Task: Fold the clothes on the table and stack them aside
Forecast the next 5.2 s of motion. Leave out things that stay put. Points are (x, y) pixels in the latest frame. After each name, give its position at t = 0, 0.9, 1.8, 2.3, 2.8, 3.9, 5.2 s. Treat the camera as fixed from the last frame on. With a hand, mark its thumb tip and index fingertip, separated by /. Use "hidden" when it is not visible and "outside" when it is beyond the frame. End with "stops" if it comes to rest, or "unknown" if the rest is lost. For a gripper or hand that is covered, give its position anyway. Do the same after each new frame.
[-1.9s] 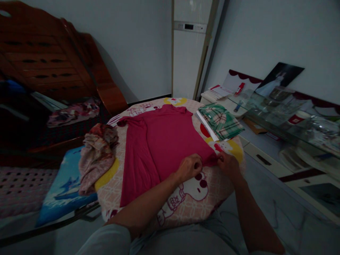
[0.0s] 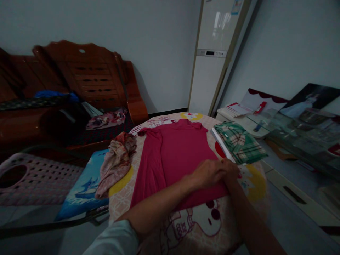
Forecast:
magenta T-shirt: (178, 156) (179, 156) (173, 160) stops
left hand: (223, 173)/(227, 175) (208, 138)/(208, 136) (180, 131)/(180, 126) (175, 134)/(176, 129) (162, 131)/(163, 125) (192, 167)/(191, 156) (165, 162)/(164, 162)
right hand: (221, 161)/(221, 164) (224, 174)/(227, 177) (189, 189)/(185, 177) (185, 195)/(180, 183) (177, 194)/(179, 199) (180, 134)/(175, 132) (162, 134)/(163, 133)

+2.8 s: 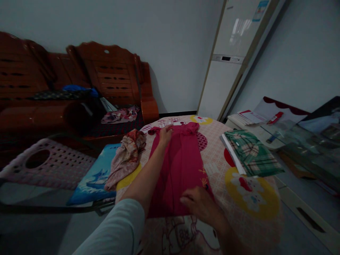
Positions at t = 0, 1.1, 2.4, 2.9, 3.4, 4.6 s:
left hand: (172, 132)/(173, 126) (198, 172)/(199, 160) (172, 163)/(171, 163) (164, 168)/(165, 168) (160, 172)/(162, 174) (161, 208)/(173, 198)
right hand: (183, 198)/(184, 203) (188, 136)/(184, 134) (171, 135)/(172, 134) (185, 168)/(182, 167) (173, 204)/(170, 207) (201, 206)/(192, 200)

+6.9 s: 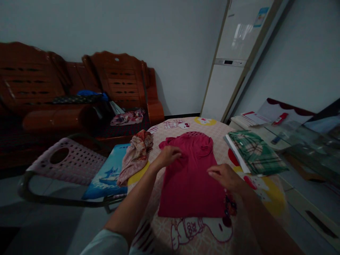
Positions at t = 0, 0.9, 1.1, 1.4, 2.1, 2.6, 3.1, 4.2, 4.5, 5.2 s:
left hand: (179, 156)/(183, 157) (164, 138)/(165, 136) (170, 137)/(169, 138) (170, 137)/(169, 137) (172, 136)/(171, 136) (170, 136)/(170, 135) (168, 140)/(167, 139) (161, 143)/(162, 139) (164, 144)/(165, 140) (170, 135)/(170, 131)
right hand: (210, 169)/(206, 171) (215, 140)/(215, 139) (214, 140)/(214, 138) (213, 138)/(213, 139) (206, 138)/(205, 138) (202, 135)/(202, 135) (211, 139)/(210, 140) (180, 157)/(177, 153) (181, 155)/(180, 156) (186, 157)/(187, 158)

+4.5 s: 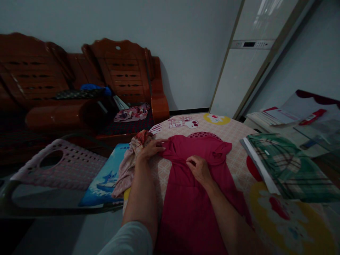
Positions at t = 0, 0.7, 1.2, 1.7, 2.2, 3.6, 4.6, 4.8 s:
left hand: (167, 149)/(169, 142) (175, 137)/(175, 132) (174, 139)/(175, 136) (174, 143)/(179, 136) (178, 133)/(178, 136) (179, 145)/(182, 140) (173, 142)/(175, 138) (176, 142)/(179, 139)
right hand: (188, 162)/(186, 164) (193, 167)/(194, 167) (194, 177)/(192, 177) (194, 177)/(192, 176) (194, 177)/(192, 176) (200, 151)/(199, 151) (203, 151)/(203, 151) (203, 151)/(203, 150)

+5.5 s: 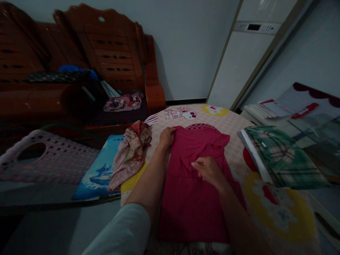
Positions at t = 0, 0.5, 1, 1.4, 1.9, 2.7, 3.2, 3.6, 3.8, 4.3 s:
left hand: (172, 135)/(176, 129) (170, 134)/(176, 129) (199, 136)/(203, 135) (216, 142)/(214, 145) (197, 137)/(198, 134) (215, 132)/(214, 132) (212, 129)/(214, 128) (212, 126)/(211, 123) (196, 135)/(197, 135) (203, 153)/(201, 153)
right hand: (193, 162)/(195, 169) (198, 169)/(197, 172) (218, 156)/(217, 162) (225, 153)/(223, 158) (225, 154)/(223, 158) (225, 154)/(222, 157) (217, 156)/(215, 153) stops

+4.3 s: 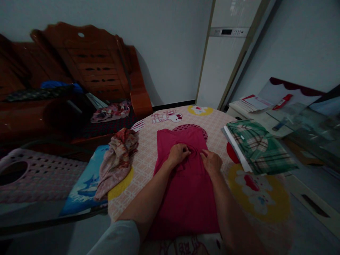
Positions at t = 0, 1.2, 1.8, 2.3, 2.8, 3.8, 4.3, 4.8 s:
left hand: (189, 152)/(188, 153) (191, 159)/(190, 146) (179, 151)/(180, 144) (173, 147)/(175, 144) (177, 143)/(176, 141) (172, 140)/(173, 137) (182, 143)/(181, 149) (178, 150)/(175, 152)
right hand: (201, 153)/(202, 151) (195, 157)/(193, 153) (189, 159)/(190, 151) (188, 160)/(190, 151) (189, 160)/(190, 151) (189, 159)/(189, 154) (188, 160)/(186, 157) (186, 162)/(187, 155)

